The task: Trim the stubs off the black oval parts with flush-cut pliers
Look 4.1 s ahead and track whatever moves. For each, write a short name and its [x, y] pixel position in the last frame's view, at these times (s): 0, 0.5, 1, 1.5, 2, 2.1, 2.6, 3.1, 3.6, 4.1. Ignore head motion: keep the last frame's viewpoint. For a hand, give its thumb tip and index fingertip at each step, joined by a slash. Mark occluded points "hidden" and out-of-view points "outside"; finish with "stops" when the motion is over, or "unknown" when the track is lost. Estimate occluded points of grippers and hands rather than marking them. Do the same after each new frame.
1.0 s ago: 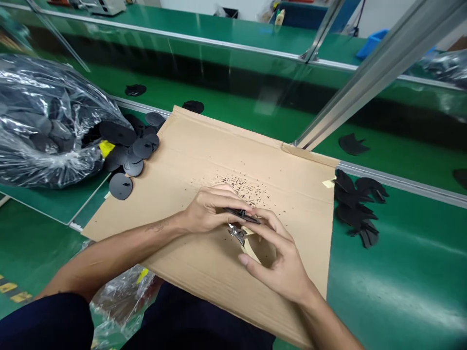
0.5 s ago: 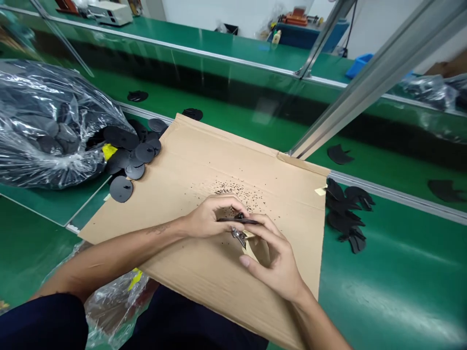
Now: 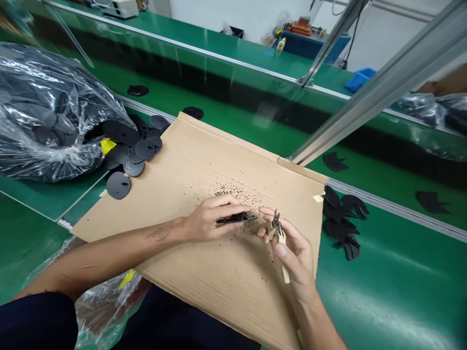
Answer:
flush-cut pliers with cream handles: [279, 236] [286, 234] [285, 251] [274, 254] [276, 251] [280, 246] [319, 238] [269, 224] [257, 231] [257, 230]
black layered oval part: [235, 218] [240, 222] [244, 230] [235, 243] [242, 232] [245, 224] [243, 226] [227, 208] [227, 213] [229, 215]
left hand: [243, 222]/[257, 207] [242, 226]/[256, 213] [246, 234]/[265, 216] [250, 238]/[250, 235] [242, 230]/[256, 227] [243, 239]/[259, 219] [245, 233]/[249, 220] [234, 203]/[243, 197] [234, 207]/[247, 199] [236, 210]/[249, 200]
right hand: [275, 241]/[263, 216] [276, 232]/[271, 219] [261, 234]/[259, 231] [254, 239]/[248, 237] [256, 235]/[252, 233] [259, 232]/[256, 231] [301, 229]/[299, 228] [260, 228]/[263, 204] [254, 236]/[250, 217] [254, 235]/[249, 216]

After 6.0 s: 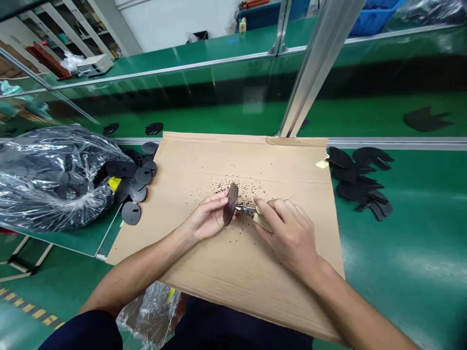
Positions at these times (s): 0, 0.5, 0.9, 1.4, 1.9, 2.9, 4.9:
flush-cut pliers with cream handles: [253, 213] [249, 214] [246, 221] [246, 221] [247, 218] [267, 210] [255, 214]
black layered oval part: [231, 204] [227, 207] [223, 212] [215, 215] [200, 213] [237, 211] [213, 128]
left hand: [232, 200]/[233, 193] [229, 202]/[231, 196] [224, 202]/[224, 198] [222, 194]/[217, 200] [213, 173]/[208, 198] [230, 190]/[233, 191] unknown
right hand: [255, 213]/[251, 200] [258, 215]/[251, 207] [252, 217]/[248, 209] [251, 216]/[248, 208] [246, 213]/[248, 203] [261, 212]/[261, 198] [237, 218]/[254, 207]

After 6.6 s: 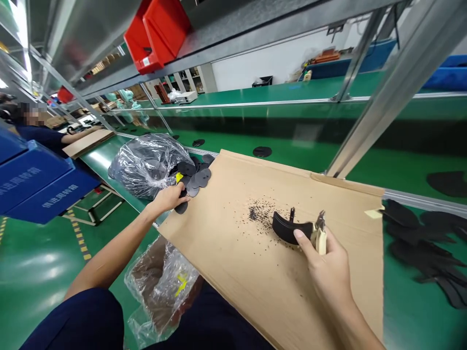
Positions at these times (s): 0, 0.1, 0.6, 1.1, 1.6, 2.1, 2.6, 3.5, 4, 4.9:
flush-cut pliers with cream handles: [320, 233] [322, 234] [320, 237] [310, 237] [318, 238] [308, 241] [304, 241] [297, 253] [295, 254] [297, 250]
black curved part with stem: [290, 230] [292, 230] [288, 238] [283, 242] [284, 240] [279, 242] [280, 242] [273, 238] [270, 240] [268, 244]
flat black oval disc: [181, 205] [182, 204] [282, 207] [274, 220] [260, 202] [272, 211] [278, 223] [265, 226] [263, 227] [262, 234]
left hand: [188, 196]/[184, 192] [188, 197]/[184, 195] [265, 212]/[258, 210] [274, 231]/[276, 223] [259, 206]/[256, 199] [268, 220]/[269, 209] [274, 231]/[278, 221] [275, 243]/[283, 232] [274, 243]/[283, 233] [270, 243]/[275, 247]
right hand: [294, 225]/[304, 236] [294, 226]/[303, 235] [295, 231]/[297, 232] [287, 233]/[290, 232] [293, 230]/[296, 232] [285, 234]/[286, 228] [283, 235]/[285, 234] [280, 243]/[280, 242] [280, 244]/[279, 242] [278, 239]/[277, 239]

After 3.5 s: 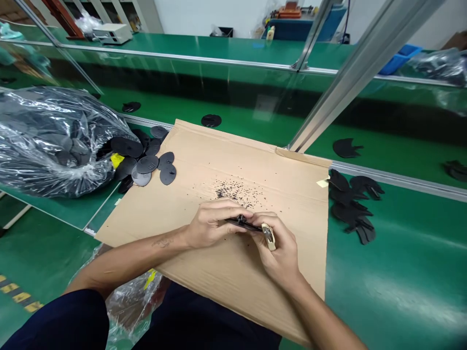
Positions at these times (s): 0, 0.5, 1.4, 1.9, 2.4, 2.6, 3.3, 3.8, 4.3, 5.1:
flush-cut pliers with cream handles: [269, 235] [267, 235] [270, 233] [273, 236] [261, 229] [254, 230] [249, 232] [261, 219] [265, 215] [263, 215]
black curved part with stem: [245, 226] [243, 228] [241, 235] [243, 224] [220, 210] [217, 217] [217, 221] [218, 225] [233, 207] [237, 204]
flat black oval disc: [239, 223] [237, 225] [236, 236] [238, 221] [224, 205] [221, 211] [221, 215] [223, 220] [233, 199] [232, 198]
left hand: [248, 228]/[255, 216] [246, 229]/[255, 218] [243, 234]/[247, 233] [234, 219]/[254, 219] [228, 202]/[231, 201] [227, 208]/[226, 208] [225, 213]/[228, 213] [228, 217]/[243, 215] [232, 204]/[241, 188] [233, 197]/[234, 190]
right hand: [252, 226]/[252, 227] [252, 226]/[251, 226] [250, 225]/[249, 224] [252, 225]/[253, 226] [249, 226]/[248, 218] [244, 229]/[245, 220] [243, 230]/[243, 224] [260, 216]/[260, 214] [265, 213]/[267, 207] [258, 214]/[264, 205]

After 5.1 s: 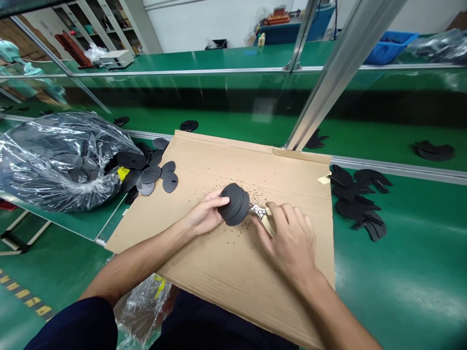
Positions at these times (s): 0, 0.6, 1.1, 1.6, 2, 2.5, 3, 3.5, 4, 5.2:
flush-cut pliers with cream handles: [263, 216] [256, 221] [258, 223] [265, 219] [273, 213] [256, 246] [271, 225] [254, 232] [256, 232] [281, 218]
black curved part with stem: [236, 206] [235, 209] [236, 212] [238, 233] [238, 206] [243, 225] [236, 138] [225, 134] [216, 131] [216, 131]
flat black oval disc: [231, 200] [234, 206] [235, 209] [234, 219] [229, 199] [239, 222] [232, 136] [223, 133] [215, 130] [215, 130]
black curved part with stem: [316, 140] [316, 140] [316, 140] [316, 140] [316, 140] [316, 140] [316, 140] [316, 140] [304, 129] [252, 221]
flat black oval disc: [170, 182] [170, 182] [170, 182] [170, 182] [170, 182] [170, 182] [170, 182] [170, 182] [170, 182] [195, 181]
left hand: [230, 199]/[232, 192] [236, 205]/[240, 198] [237, 208]/[242, 198] [239, 221]/[248, 208] [235, 198]/[232, 196] [230, 208]/[248, 210] [234, 136]/[237, 135] [259, 130]/[256, 130] [293, 123]/[287, 124] [192, 178]/[189, 179]
right hand: [257, 215]/[263, 205] [254, 218]/[259, 215] [260, 217]/[260, 220] [267, 213]/[268, 211] [265, 211]/[268, 212] [263, 228]/[254, 231] [276, 220]/[269, 215] [261, 228]/[258, 224] [264, 230]/[259, 221] [263, 210]/[267, 216]

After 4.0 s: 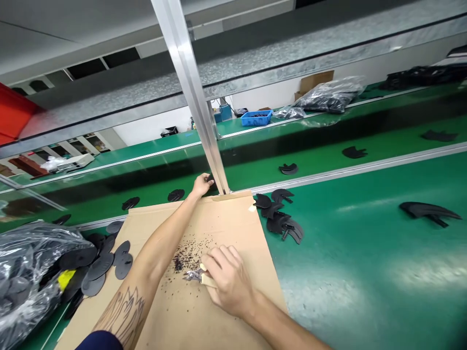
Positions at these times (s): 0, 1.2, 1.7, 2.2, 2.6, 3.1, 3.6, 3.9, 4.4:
flush-cut pliers with cream handles: [200, 275] [208, 251] [210, 252] [200, 267] [198, 269] [198, 290] [195, 296] [195, 296] [199, 279]
black curved part with stem: [210, 180] [189, 258] [192, 263] [185, 281] [184, 282] [184, 278] [182, 287] [180, 289] [180, 282]
flat black oval disc: [124, 266] [141, 251] [174, 243] [187, 271] [187, 274] [183, 279] [181, 288] [179, 289] [181, 286]
left hand: [214, 174]/[212, 175] [132, 247]/[133, 249] [167, 240]/[169, 232] [180, 267]/[185, 250] [179, 269]/[183, 251] [175, 284]/[184, 261] [175, 286]/[183, 269] [176, 288]/[179, 272] [159, 276]/[182, 277]
right hand: [207, 269]/[200, 263] [192, 251]/[201, 255] [195, 255]/[198, 255] [183, 271]/[191, 274] [183, 272]/[191, 276] [193, 279]/[180, 280] [190, 284]/[177, 284] [190, 285]/[178, 286] [188, 279]/[180, 279]

